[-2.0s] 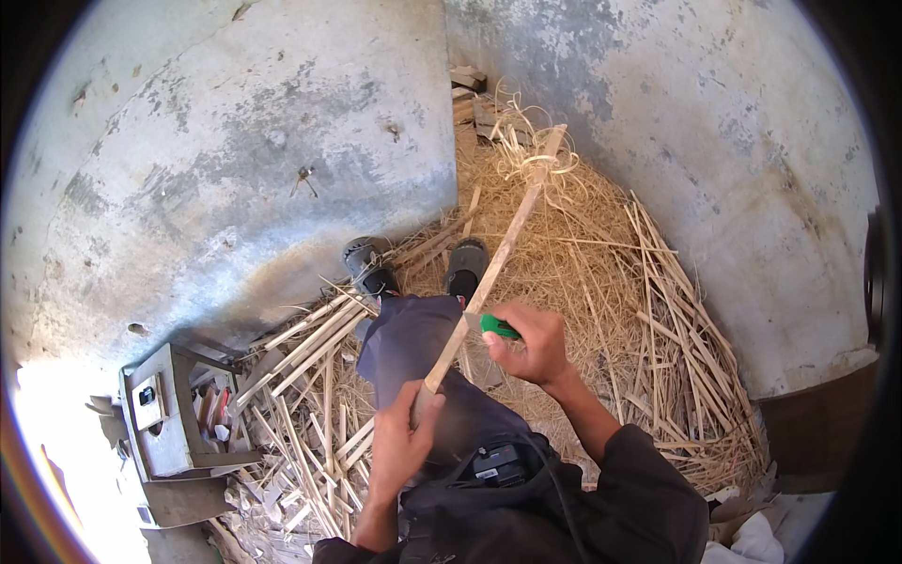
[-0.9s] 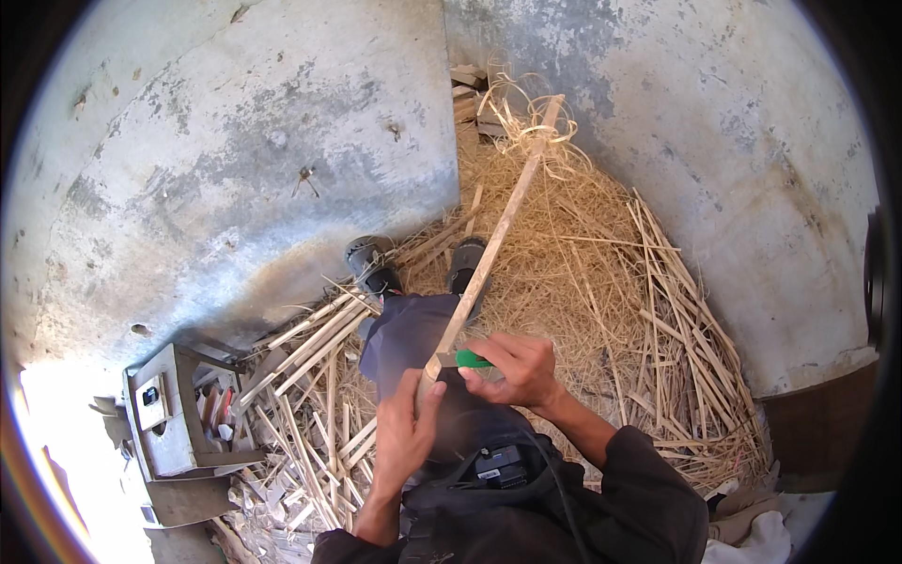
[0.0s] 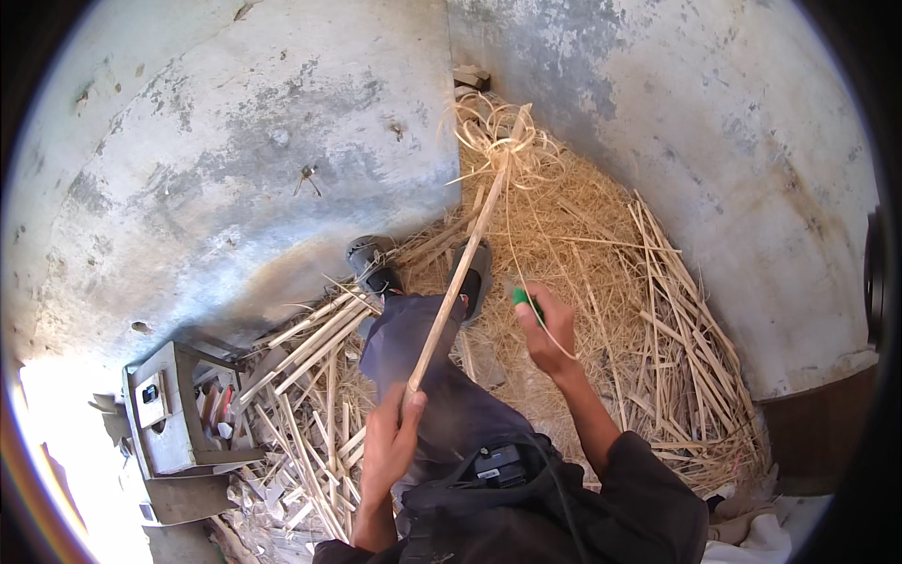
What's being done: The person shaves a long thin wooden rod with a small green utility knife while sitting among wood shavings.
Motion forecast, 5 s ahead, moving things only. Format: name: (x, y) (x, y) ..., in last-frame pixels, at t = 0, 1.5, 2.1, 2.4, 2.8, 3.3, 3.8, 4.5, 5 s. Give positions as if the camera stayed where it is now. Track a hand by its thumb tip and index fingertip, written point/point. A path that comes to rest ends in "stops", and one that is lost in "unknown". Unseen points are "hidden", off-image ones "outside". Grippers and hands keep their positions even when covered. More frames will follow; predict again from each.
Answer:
long thin wooden rod: (465, 262) (489, 245) (485, 254) (485, 257) (482, 272) (478, 286) (469, 292) (468, 304) (458, 301)
green utility knife: (523, 298) (477, 345) (477, 345) (481, 340) (490, 323) (502, 304) (501, 291) (534, 279) (491, 311)
left hand: (419, 395)/(418, 395) (430, 380)/(439, 399) (431, 390)/(435, 406) (428, 390)/(437, 410) (430, 400)/(435, 415) (426, 409)/(431, 423) (420, 412)/(426, 431) (414, 418)/(424, 440) (420, 395)/(447, 421)
right hand: (516, 305)/(516, 292) (469, 356)/(474, 335) (469, 355)/(476, 334) (474, 348)/(479, 330) (483, 331)/(490, 313) (493, 311)/(500, 293) (493, 295)/(499, 280) (521, 280)/(524, 258) (481, 323)/(476, 303)

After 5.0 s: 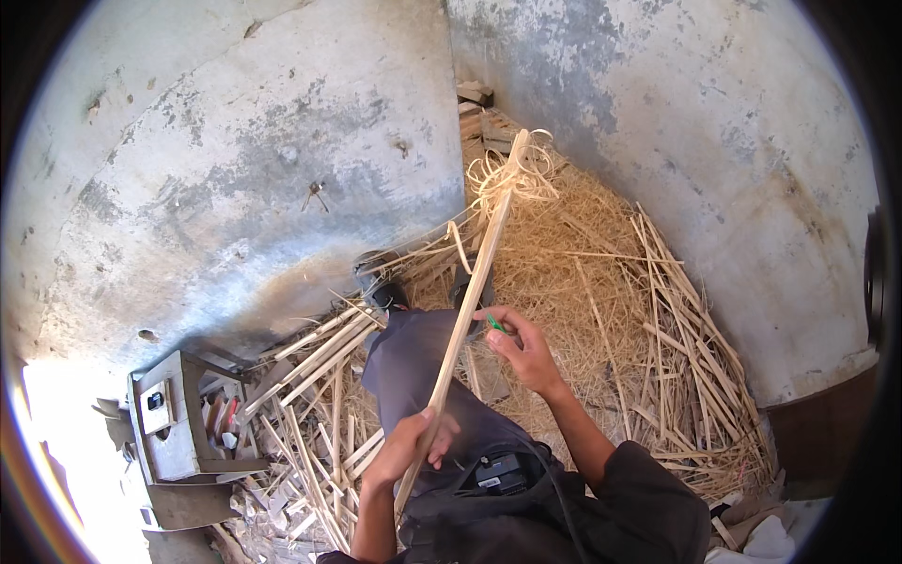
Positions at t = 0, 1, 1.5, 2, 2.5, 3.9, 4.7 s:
long thin wooden rod: (465, 314) (487, 333) (489, 335) (483, 338) (486, 338) (472, 319) (477, 324)
green utility knife: (496, 324) (509, 344) (508, 346) (504, 354) (506, 352) (495, 351) (494, 350)
left hand: (427, 406)/(453, 432) (438, 386)/(429, 353) (464, 304)/(462, 284) (420, 247)/(399, 251) (398, 250)/(387, 245) (466, 369)/(476, 369) (465, 372)/(468, 375)
right hand: (487, 335)/(482, 317) (482, 352)/(473, 347) (484, 358)/(475, 353) (476, 366)/(469, 360) (477, 366)/(473, 360) (494, 363)/(490, 334) (492, 361)/(491, 335)

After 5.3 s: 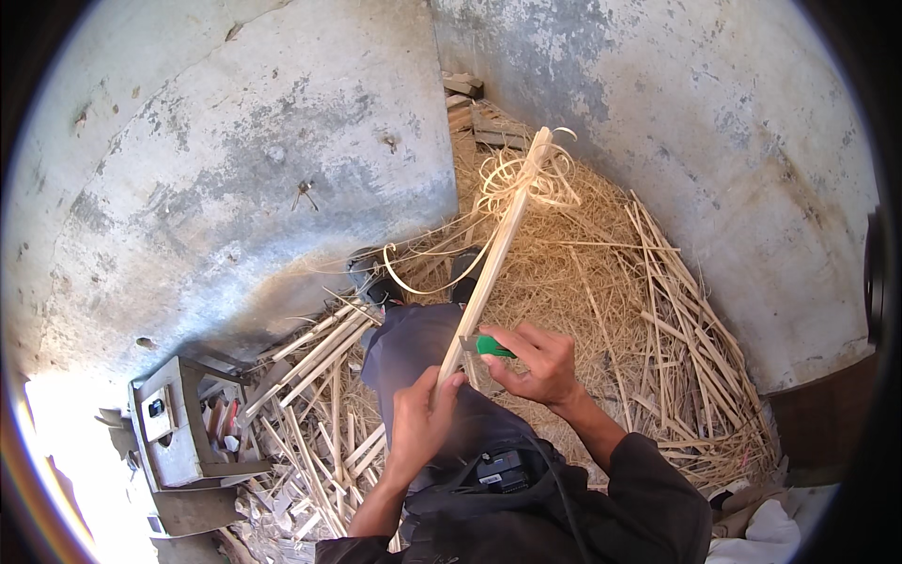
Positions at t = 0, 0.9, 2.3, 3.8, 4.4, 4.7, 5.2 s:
long thin wooden rod: (467, 324) (458, 326) (473, 320) (477, 353) (470, 326) stops
green utility knife: (489, 345) (496, 337) (492, 344) (540, 304) (486, 352) (487, 353) (496, 344)
left hand: (455, 374)/(459, 381) (444, 391)/(449, 399) (447, 399)/(446, 428) (446, 415)/(442, 441) (444, 399)/(448, 423) stops
right hand: (487, 355)/(487, 329) (490, 345)/(491, 322) (487, 355)/(489, 329) (528, 304)/(535, 289) (480, 362)/(482, 340) (478, 362)/(483, 343) (485, 354)/(491, 333)

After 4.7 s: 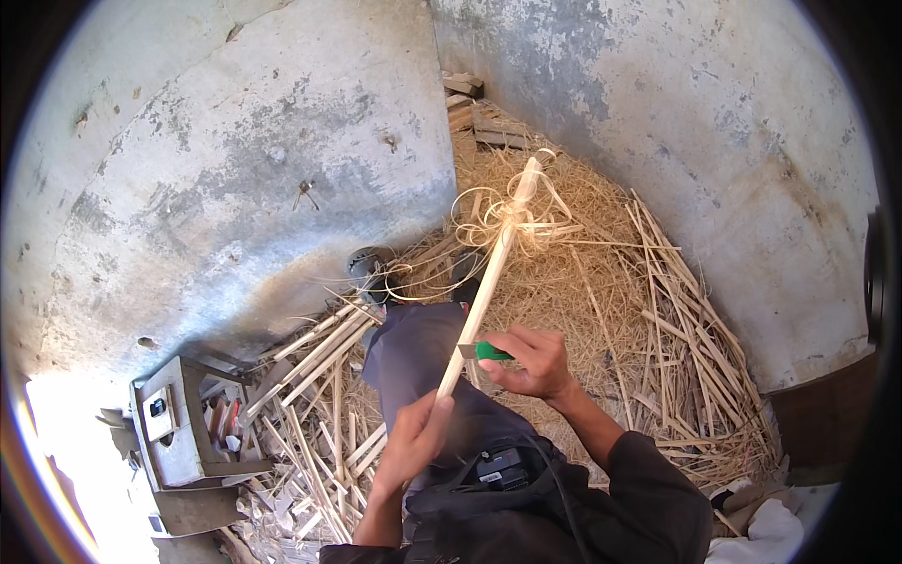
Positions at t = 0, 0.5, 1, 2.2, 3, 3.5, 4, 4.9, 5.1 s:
long thin wooden rod: (472, 323) (474, 325) (474, 341) (462, 343) (470, 328) (471, 332) (467, 363) (472, 360) (476, 356)
green utility knife: (488, 351) (497, 342) (517, 323) (510, 331) (487, 349) (493, 341) (527, 301) (544, 294) (546, 294)
left hand: (445, 398)/(451, 420) (445, 402)/(451, 426) (446, 413)/(448, 435) (441, 407)/(441, 423) (446, 403)/(444, 418) (445, 407)/(444, 419) (445, 427)/(446, 435) (445, 419)/(455, 430) (448, 416)/(460, 418)
right hand: (479, 360)/(483, 341) (486, 352)/(492, 331) (506, 329)/(512, 309) (502, 336)/(503, 319) (480, 359)/(482, 334) (486, 350)/(489, 329) (520, 305)/(529, 295) (530, 296)/(535, 287) (533, 295)/(537, 292)

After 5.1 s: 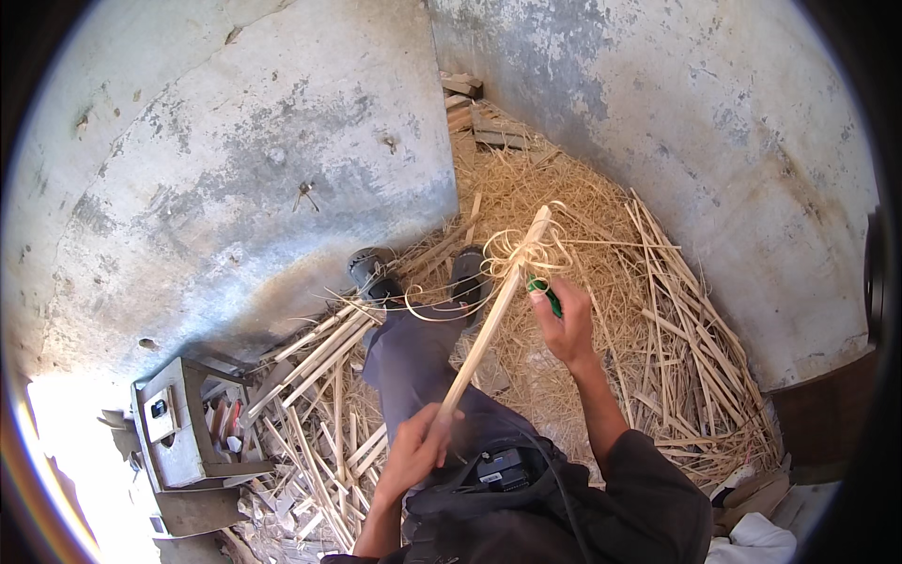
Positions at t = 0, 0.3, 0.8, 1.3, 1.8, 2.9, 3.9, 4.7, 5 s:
long thin wooden rod: (475, 355) (463, 337) (472, 327) (472, 320) (478, 312) (477, 333) (477, 316) (470, 315) (491, 354)
green utility knife: (544, 293) (512, 321) (495, 338) (486, 349) (485, 353) (526, 326) (481, 367) (480, 360) (566, 282)
left hand: (447, 415)/(460, 417) (440, 402)/(454, 402) (445, 398)/(458, 396) (446, 394)/(460, 392) (447, 393)/(463, 392) (446, 411)/(465, 412) (440, 394)/(449, 424) (436, 389)/(443, 414) (445, 421)/(445, 433)
right hand: (531, 295)/(535, 291) (506, 324)/(509, 308) (486, 346)/(491, 329) (478, 359)/(482, 341) (478, 363)/(483, 343) (517, 329)/(522, 315) (473, 374)/(477, 354) (473, 368)/(479, 348) (542, 286)/(551, 270)

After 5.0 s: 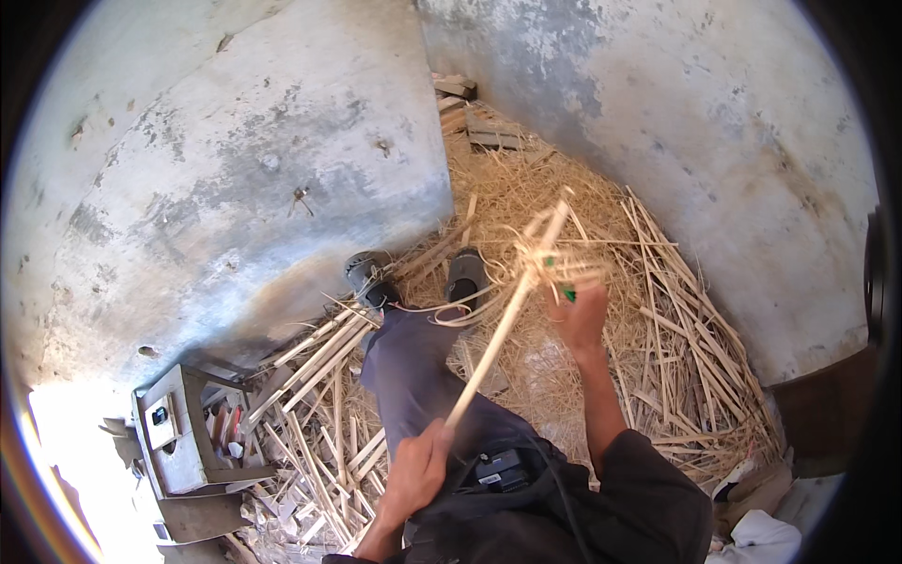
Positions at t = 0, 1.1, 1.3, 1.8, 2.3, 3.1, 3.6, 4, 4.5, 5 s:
long thin wooden rod: (488, 357) (460, 318) (461, 318) (459, 321) (462, 328) (458, 348) (456, 362) (453, 359) (448, 347) (454, 327)
green utility knife: (562, 283) (473, 369) (474, 368) (476, 364) (488, 349) (506, 314) (519, 292) (514, 289) (503, 314) (477, 353)
left hand: (443, 423)/(444, 435) (435, 399)/(431, 417) (436, 398)/(432, 420) (435, 399)/(430, 424) (438, 410)/(431, 425) (436, 422)/(435, 432) (436, 430)/(436, 436) (435, 426)/(433, 441) (433, 415)/(433, 431) (438, 404)/(439, 417)
right hand: (539, 287)/(547, 272) (465, 379)/(467, 357) (466, 376)/(470, 355) (468, 372)/(473, 350) (480, 357)/(485, 336) (497, 321)/(502, 303) (503, 298)/(509, 281) (508, 291)/(507, 283) (502, 322)/(486, 318) (470, 366)/(469, 343)

